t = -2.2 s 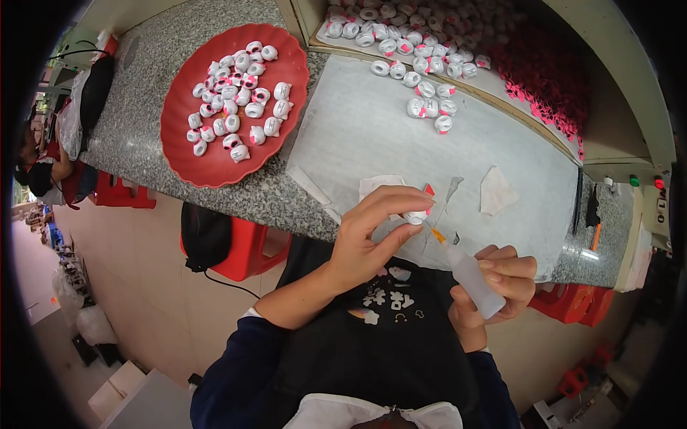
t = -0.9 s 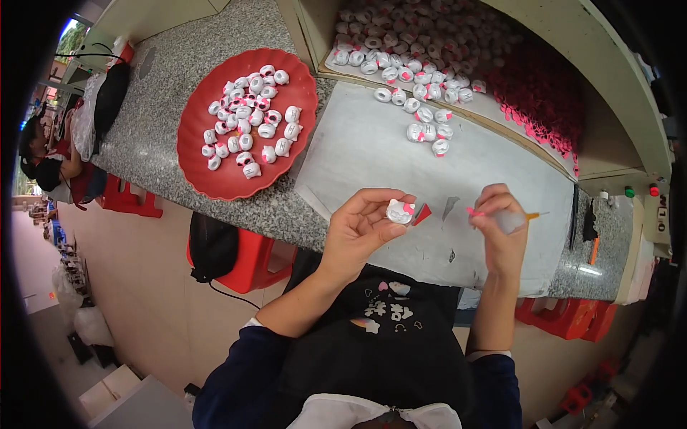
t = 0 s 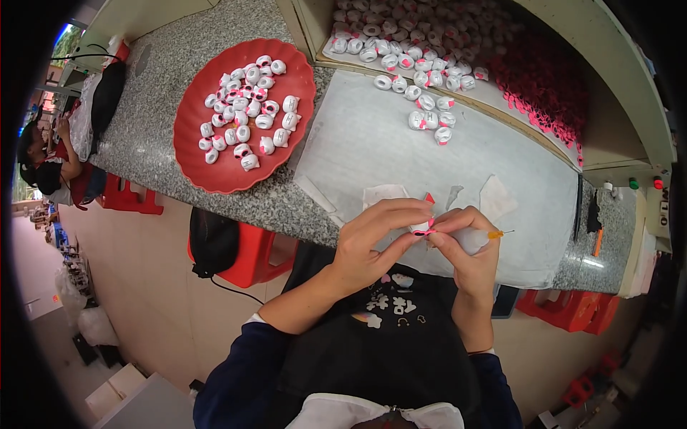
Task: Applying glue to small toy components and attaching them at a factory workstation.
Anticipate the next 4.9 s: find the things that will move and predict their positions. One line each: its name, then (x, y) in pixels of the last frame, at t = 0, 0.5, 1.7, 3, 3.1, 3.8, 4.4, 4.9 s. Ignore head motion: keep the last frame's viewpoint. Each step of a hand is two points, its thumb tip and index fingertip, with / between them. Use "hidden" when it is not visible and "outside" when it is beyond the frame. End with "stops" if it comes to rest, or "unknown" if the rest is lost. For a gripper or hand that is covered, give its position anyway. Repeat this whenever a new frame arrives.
glue bottle with orange nozzle: (471, 239) (462, 240) (465, 243) (464, 230) (475, 219) (449, 251) (520, 238) (485, 234)
white toy cat head with pink bow: (420, 224) (425, 231) (430, 232) (412, 211) (386, 190) (408, 211) (252, 52) (252, 52)
white toy cat head with pink bow: (418, 119) (418, 119) (418, 119) (418, 119) (418, 119) (418, 119) (418, 119) (407, 168)
small pink toy glasses: (423, 233) (418, 240) (425, 241) (414, 218) (387, 196) hidden hidden hidden
white wiping tissue: (496, 197) (496, 197) (496, 197) (496, 197) (496, 197) (417, 214) (499, 205) (499, 205)
left hand: (413, 237)/(421, 211) (413, 245)/(420, 218) (416, 245)/(426, 221) (413, 225)/(417, 195) (389, 205)/(391, 175) (409, 228)/(412, 202) (381, 133)/(386, 107) (412, 184)/(415, 157)
right hand: (433, 236)/(443, 230) (424, 248)/(434, 219) (430, 243)/(435, 221) (433, 223)/(438, 203) (449, 213)/(460, 187) (425, 229)/(429, 219) (503, 233)/(538, 199) (475, 245)/(476, 212)

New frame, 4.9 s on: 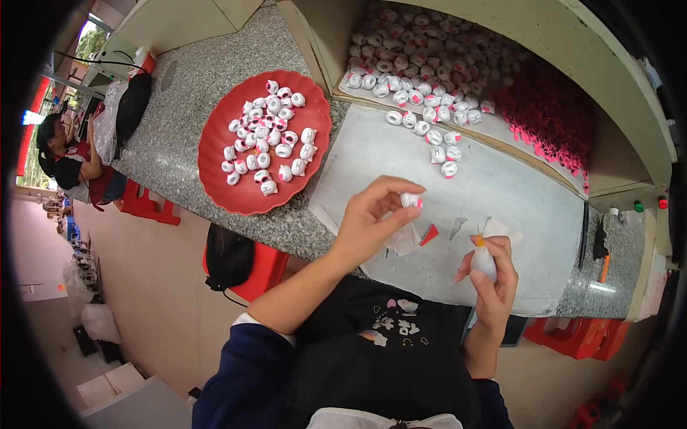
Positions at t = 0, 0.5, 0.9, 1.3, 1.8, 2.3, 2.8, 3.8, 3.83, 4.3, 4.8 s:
glue bottle with orange nozzle: (483, 263) (505, 262) (475, 295) (467, 297) (467, 301) (462, 302) (469, 293) (521, 115) (525, 116) (486, 263) (467, 265)
white toy cat head with pink bow: (411, 201) (409, 235) (410, 239) (412, 241) (412, 243) (412, 247) (414, 243) (377, 214) (376, 216) (402, 232) (415, 249)
small pink toy glasses: hidden hidden hidden hidden hidden hidden hidden hidden hidden (448, 249) (420, 258)
left hand: (415, 215)/(419, 190) (408, 251)/(407, 218) (411, 256)/(408, 223) (412, 258)/(410, 226) (411, 261)/(410, 230) (412, 264)/(415, 236) (413, 259)/(417, 234) (379, 232)/(372, 200) (380, 233)/(372, 201) (403, 250)/(402, 218) (412, 260)/(416, 241)
right hand: (473, 274)/(475, 242) (508, 265)/(519, 253) (456, 310)/(494, 288) (439, 315)/(485, 291) (440, 317)/(484, 297) (435, 318)/(479, 298) (444, 308)/(487, 290) (512, 119)/(520, 110) (512, 120)/(518, 111) (458, 254)/(459, 247) (431, 260)/(437, 255)

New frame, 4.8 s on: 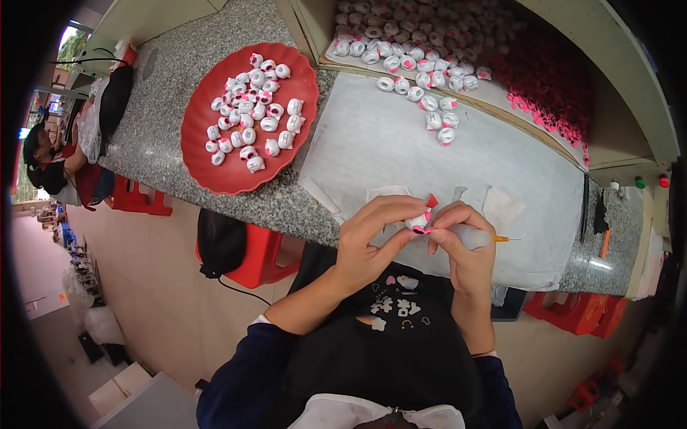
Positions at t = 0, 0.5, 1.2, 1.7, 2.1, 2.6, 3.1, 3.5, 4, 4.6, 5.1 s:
glue bottle with orange nozzle: (472, 237) (455, 247) (459, 243) (463, 239) (512, 231) (457, 262) (457, 233) (476, 224) (494, 228) (500, 252) (468, 275)
white toy cat head with pink bow: (445, 136) (445, 136) (445, 136) (445, 136) (445, 136) (445, 136) (445, 136) (445, 136) (431, 163) (407, 203) (407, 210)
white wiping tissue: (502, 207) (502, 207) (502, 207) (502, 207) (493, 211) (422, 226) (471, 211) stops
left hand: (412, 233)/(416, 212) (410, 241)/(417, 216) (411, 243)/(421, 216) (413, 236)/(419, 217) (411, 220)/(414, 205) (409, 224)/(409, 202) (410, 228)/(416, 205) (342, 144)/(341, 122) (446, 142)/(447, 129) (404, 215)/(402, 181) (407, 227)/(405, 191)
right hand: (434, 233)/(440, 227) (420, 248)/(435, 217) (425, 240)/(429, 215) (430, 238)/(432, 213) (499, 223)/(502, 210) (439, 234)/(441, 221) (418, 231)/(423, 207) (444, 216)/(457, 172) (489, 234)/(499, 202) (491, 260)/(520, 244) (435, 295)/(486, 272)

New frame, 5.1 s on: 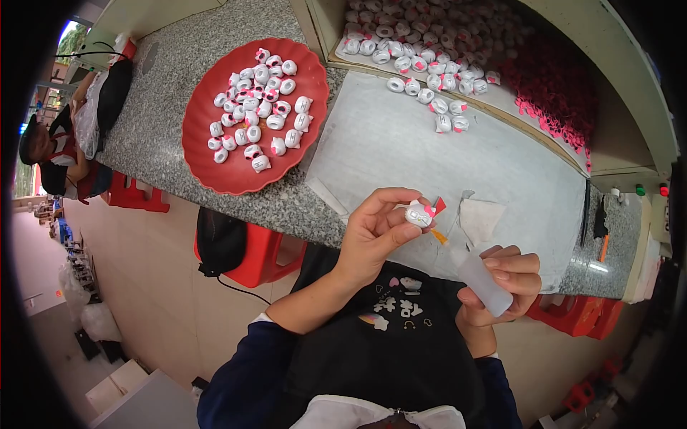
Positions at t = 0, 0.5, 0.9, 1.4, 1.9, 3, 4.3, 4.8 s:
glue bottle with orange nozzle: (480, 280) (481, 282) (479, 281) (477, 281) (481, 276) (539, 157) (482, 218) (494, 231)
white toy cat head with pink bow: (420, 214) (420, 214) (422, 216) (423, 223) (426, 220) (382, 181) (419, 203) (424, 206)
small pink toy glasses: hidden hidden hidden hidden hidden hidden (440, 203) (454, 219)
left hand: (418, 231)/(416, 195) (417, 230)/(416, 197) (417, 233)/(417, 198) (422, 239)/(424, 206) (422, 239)/(426, 211) (382, 200)/(372, 165) (417, 217)/(416, 180) (423, 226)/(419, 190)
right hand: (448, 300)/(497, 277) (449, 298)/(496, 280) (451, 298)/(496, 281) (446, 297)/(493, 280) (456, 288)/(498, 272) (528, 164)/(539, 144) (451, 205)/(457, 202) (464, 218)/(468, 217)

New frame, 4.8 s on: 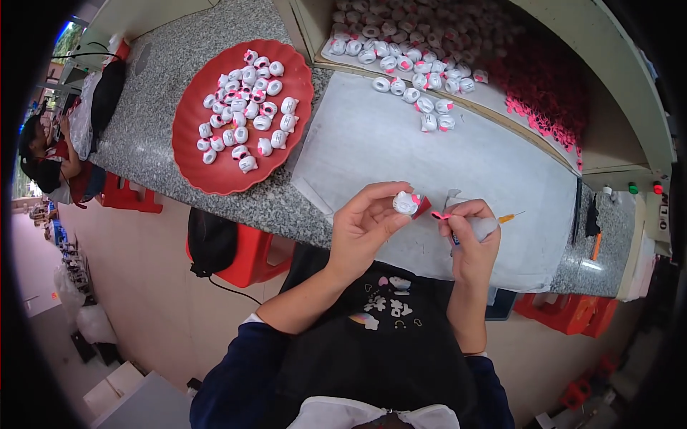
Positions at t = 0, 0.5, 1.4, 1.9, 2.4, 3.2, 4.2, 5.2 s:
glue bottle with orange nozzle: (480, 227) (456, 227) (453, 240) (447, 241) (442, 233) (480, 235) (471, 272) (465, 277)
white toy cat head with pink bow: (406, 203) (410, 214) (419, 231) (412, 231) (408, 231) hidden hidden hidden
white toy cat head with pink bow: (445, 122) (445, 122) (445, 122) (445, 122) (445, 122) hidden (399, 205) (402, 213)
small pink toy glasses: (439, 216) (413, 222) (416, 240) (410, 240) hidden hidden hidden hidden
left hand: (406, 222)/(403, 186) (408, 231)/(408, 203) (407, 243)/(419, 218) (405, 247)/(413, 221) (399, 243)/(405, 223) (439, 125)/(442, 108) (398, 223)/(398, 187) (400, 232)/(400, 196)
right hand: (449, 215)/(454, 214) (430, 219)/(433, 220) (418, 244)/(423, 216) (416, 242)/(419, 218) (415, 241)/(415, 219) (472, 252)/(489, 220) (444, 291)/(491, 268) (436, 294)/(484, 274)

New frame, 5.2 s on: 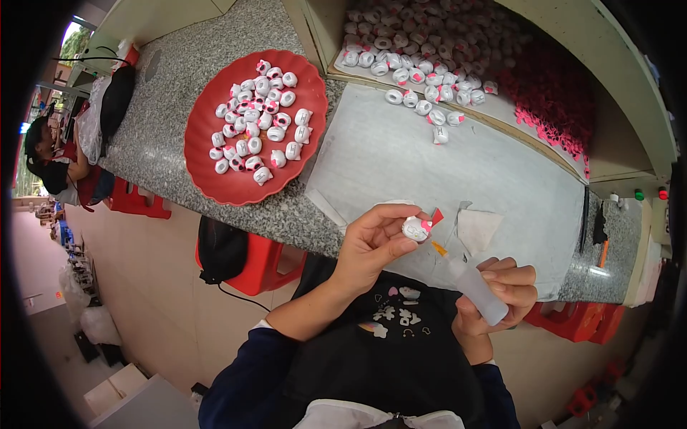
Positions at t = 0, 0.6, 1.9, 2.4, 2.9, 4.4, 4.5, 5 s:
glue bottle with orange nozzle: (477, 291) (471, 291) (521, 135) (533, 215) (473, 252) (455, 252) (460, 258) (459, 240)
white toy cat head with pink bow: (416, 228) (417, 232) (385, 204) (396, 215) (416, 234) (418, 247) (420, 253) (303, 137)
small pink toy glasses: hidden hidden hidden (500, 191) (425, 250) (417, 254) (421, 259) hidden
left hand: (413, 246)/(414, 211) (418, 249)/(424, 220) (384, 220)/(379, 184) (398, 231)/(396, 197) (409, 245)/(417, 222) (414, 262)/(421, 234) (418, 266)/(425, 242) (310, 149)/(304, 128)
right hand: (449, 307)/(495, 287) (441, 307)/(489, 289) (516, 132)/(523, 120) (506, 201)/(511, 199) (433, 252)/(444, 246) (423, 254)/(427, 232) (427, 262)/(431, 241) (435, 239)/(434, 200)

